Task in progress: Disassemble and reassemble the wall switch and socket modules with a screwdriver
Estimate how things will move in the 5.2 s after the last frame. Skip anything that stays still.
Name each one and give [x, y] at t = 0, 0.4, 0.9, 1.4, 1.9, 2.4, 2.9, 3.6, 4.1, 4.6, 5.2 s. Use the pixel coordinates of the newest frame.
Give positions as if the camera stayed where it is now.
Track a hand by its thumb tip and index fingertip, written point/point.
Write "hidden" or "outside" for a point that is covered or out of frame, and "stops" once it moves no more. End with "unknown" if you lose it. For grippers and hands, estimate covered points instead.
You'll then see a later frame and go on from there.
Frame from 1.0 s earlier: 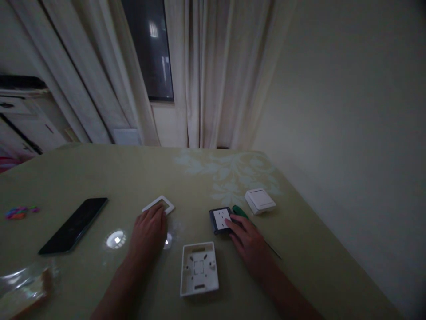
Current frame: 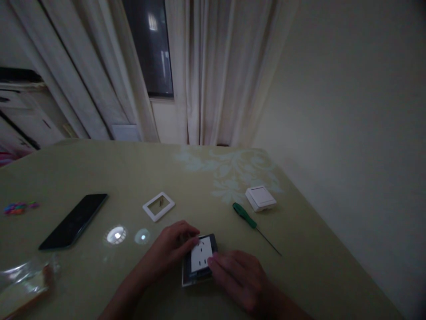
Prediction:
white socket module with dark rim: [201, 256] [200, 259] [208, 249] [201, 248] [199, 262] [201, 256] [201, 257] [208, 245] [212, 241] [210, 240] [209, 237]
white plastic mounting box: [196, 272] [197, 268] [198, 267] [196, 271] [199, 267] [201, 261] [201, 263] [209, 251] [212, 247] [210, 244] [209, 242]
left hand: [198, 237]/[200, 236] [199, 236]/[204, 238] [198, 228]/[202, 234] [199, 233]/[199, 229] [201, 236]/[197, 242] [201, 229]/[201, 239] [198, 227]/[196, 242] [200, 231]/[205, 231] [200, 231]/[207, 228] [158, 204]/[160, 203] [156, 198]/[158, 201]
right hand: [218, 274]/[210, 263] [206, 283]/[207, 266] [229, 257]/[222, 247] [216, 279]/[211, 265] [205, 289]/[201, 267] [204, 284]/[202, 259] [206, 281]/[206, 259] [216, 266]/[212, 250] [221, 265]/[216, 249] [219, 263]/[214, 248] [215, 260]/[212, 248]

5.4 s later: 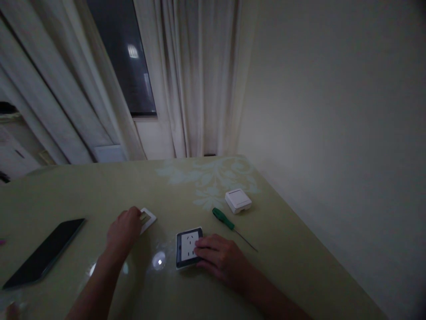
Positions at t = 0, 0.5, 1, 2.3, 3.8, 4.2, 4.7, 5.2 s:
green-handled screwdriver: [232, 227] [232, 227] [232, 227] [232, 227] [232, 227] [233, 224] [205, 207] [198, 207]
left hand: [138, 215]/[142, 216] [183, 238]/[181, 240] [190, 264]/[186, 229] [192, 262]/[187, 234] [194, 264]/[186, 233] [190, 265]/[186, 232] [182, 239]/[184, 230] [183, 241]/[185, 234]
right hand: [195, 268]/[193, 256] [187, 247]/[184, 235] [193, 219]/[184, 216] [182, 242]/[175, 245] [187, 238]/[186, 240] [219, 216]/[216, 212] [207, 192]/[206, 176] [201, 194]/[201, 177]

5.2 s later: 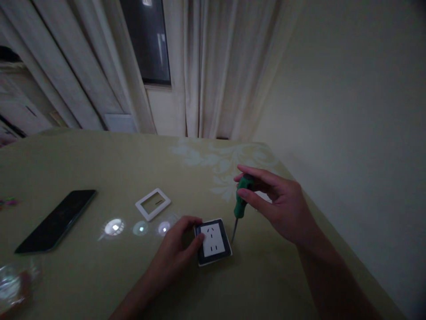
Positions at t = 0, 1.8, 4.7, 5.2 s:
green-handled screwdriver: [239, 211] [204, 231] [203, 225] [205, 225]
left hand: [202, 233]/[203, 224] [210, 260]/[208, 227] stops
right hand: [239, 190]/[238, 167] [206, 240]/[198, 204] [210, 227]/[195, 198] [211, 226]/[200, 197]

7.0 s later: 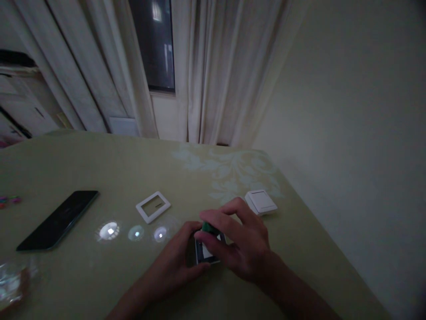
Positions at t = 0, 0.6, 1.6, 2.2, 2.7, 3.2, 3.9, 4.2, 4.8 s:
green-handled screwdriver: [208, 228] [209, 223] [210, 225] [249, 234] [248, 234] [246, 236] [245, 231] [244, 233] [253, 225]
small metal screw: [158, 205] [158, 205] [158, 205] hidden hidden hidden hidden hidden [227, 242]
left hand: [206, 262]/[207, 231] [206, 263]/[206, 231] [206, 261]/[207, 230] [171, 212]/[173, 213] [160, 210]/[163, 208] [149, 208]/[153, 211] [208, 245]/[211, 246] [210, 248]/[214, 249] [203, 240]/[207, 241]
right hand: [203, 232]/[199, 211] [206, 229]/[199, 210] [198, 241]/[201, 216] [273, 214]/[270, 208] [272, 217]/[267, 213] [269, 218]/[265, 215] [271, 217]/[267, 214] [269, 218]/[266, 217] [282, 215]/[276, 214]

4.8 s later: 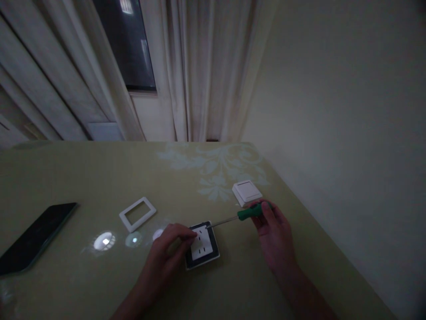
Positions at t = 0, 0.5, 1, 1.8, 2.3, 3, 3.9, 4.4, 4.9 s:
white socket module with dark rim: [201, 244] [204, 246] [203, 247] [208, 246] [209, 247] [203, 243] stops
green-handled screwdriver: [238, 216] [241, 214] [243, 214] [242, 213] [243, 211] [222, 215] [220, 210] [218, 209] [217, 213]
left hand: [189, 237]/[195, 238] [206, 231]/[211, 234] [201, 232]/[211, 232] [213, 244]/[215, 242] [211, 238]/[215, 241] [209, 254]/[209, 223] stops
right hand: [263, 202]/[260, 202] [271, 202]/[267, 202] [271, 203]/[267, 201] [270, 202]/[266, 202] [271, 201]/[267, 200] [219, 206]/[223, 181] [214, 212]/[216, 186] [210, 219]/[212, 195] [210, 222]/[210, 200]

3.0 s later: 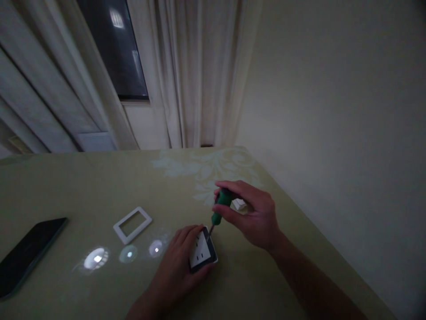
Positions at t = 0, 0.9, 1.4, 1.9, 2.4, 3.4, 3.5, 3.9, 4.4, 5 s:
green-handled screwdriver: [216, 218] [214, 213] [213, 212] [211, 216] [212, 214] [207, 218] [210, 216] [206, 218] [205, 215] [204, 219]
right hand: [213, 209]/[215, 185] [208, 215]/[209, 190] [205, 222]/[206, 198] [205, 225]/[204, 204] [206, 222]/[206, 199] [214, 218]/[197, 200] [206, 222]/[199, 201] [207, 219]/[194, 199] [204, 222]/[192, 202] [207, 221]/[193, 202]

